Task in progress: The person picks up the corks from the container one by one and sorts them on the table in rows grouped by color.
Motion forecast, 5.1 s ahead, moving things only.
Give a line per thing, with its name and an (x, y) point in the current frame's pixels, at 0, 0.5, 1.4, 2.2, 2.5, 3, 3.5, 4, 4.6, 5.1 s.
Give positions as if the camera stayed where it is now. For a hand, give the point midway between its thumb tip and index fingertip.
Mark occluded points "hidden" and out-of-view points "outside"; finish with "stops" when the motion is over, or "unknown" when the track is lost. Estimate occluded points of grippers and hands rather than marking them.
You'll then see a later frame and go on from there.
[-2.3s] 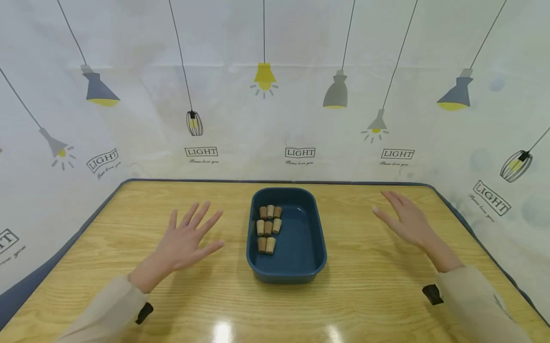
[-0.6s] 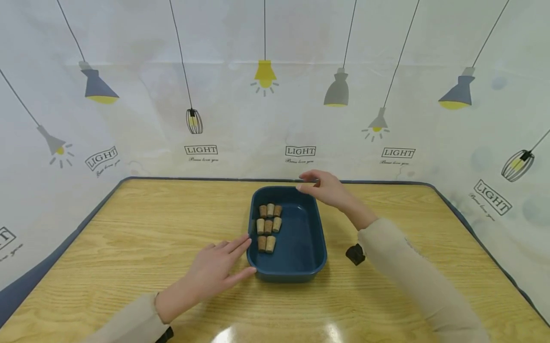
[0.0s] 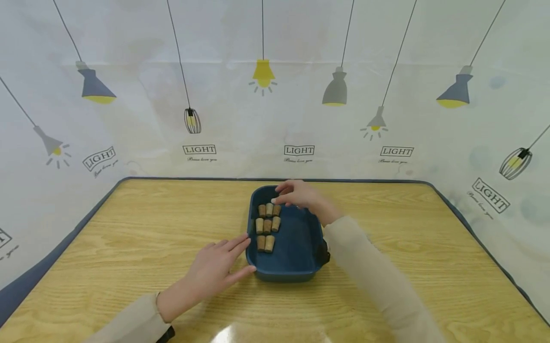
light tan cork: (276, 224) (276, 224) (276, 224) (277, 224) (278, 222) (282, 207) (296, 206) (312, 203) (333, 205) (338, 209)
right hand: (275, 194) (275, 203) (278, 220) (278, 222) (279, 220) (284, 206) (297, 204) (312, 202) (332, 203) (336, 209)

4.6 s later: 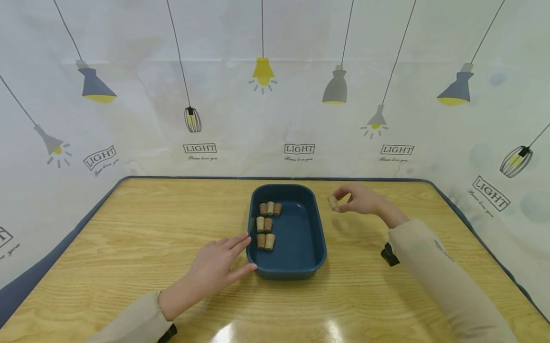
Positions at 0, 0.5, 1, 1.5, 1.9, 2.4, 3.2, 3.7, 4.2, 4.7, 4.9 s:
right hand: (332, 201) (336, 207) (338, 206) (338, 206) (339, 207) (338, 194) (296, 176) (274, 183) (268, 193) (272, 198) (272, 200)

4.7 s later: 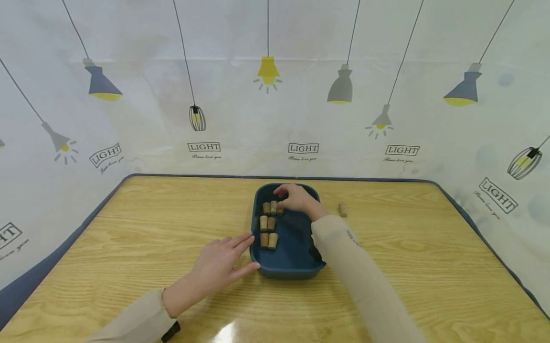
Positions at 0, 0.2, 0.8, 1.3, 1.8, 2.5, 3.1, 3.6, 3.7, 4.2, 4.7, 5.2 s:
light tan cork: (274, 207) (274, 207) (274, 207) (274, 206) (274, 207) (280, 196) (286, 187) (304, 186) (309, 187) (334, 193) (354, 195) (361, 204)
right hand: (276, 197) (276, 199) (275, 202) (274, 203) (274, 204) (279, 193) (284, 184) (301, 184) (306, 185) (330, 190) (349, 192) (357, 199)

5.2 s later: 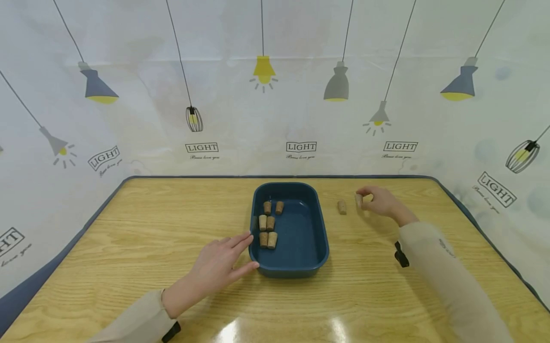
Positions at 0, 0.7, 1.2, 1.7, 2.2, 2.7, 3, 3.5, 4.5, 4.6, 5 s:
right hand: (355, 197) (353, 202) (352, 200) (347, 187) (320, 180) (292, 177) (279, 179) (266, 187) (263, 212) stops

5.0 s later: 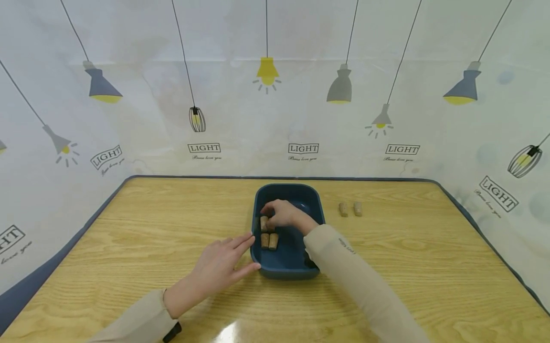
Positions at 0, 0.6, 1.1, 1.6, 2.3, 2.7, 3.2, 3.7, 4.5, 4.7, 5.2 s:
light tan cork: (264, 223) (264, 223) (265, 221) (270, 207) (297, 192) (317, 190) (338, 195) (360, 200) (371, 210) stops
right hand: (265, 217) (263, 220) (264, 218) (268, 204) (295, 190) (313, 188) (334, 192) (356, 197) (367, 204) stops

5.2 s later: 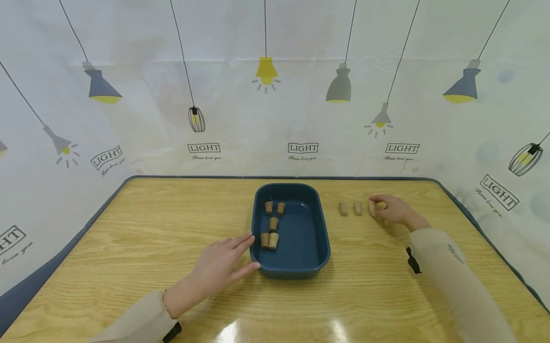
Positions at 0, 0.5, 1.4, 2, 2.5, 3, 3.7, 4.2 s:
right hand: (368, 204) (368, 204) (359, 192) (316, 193) (285, 198) (267, 211) (274, 229) (273, 235)

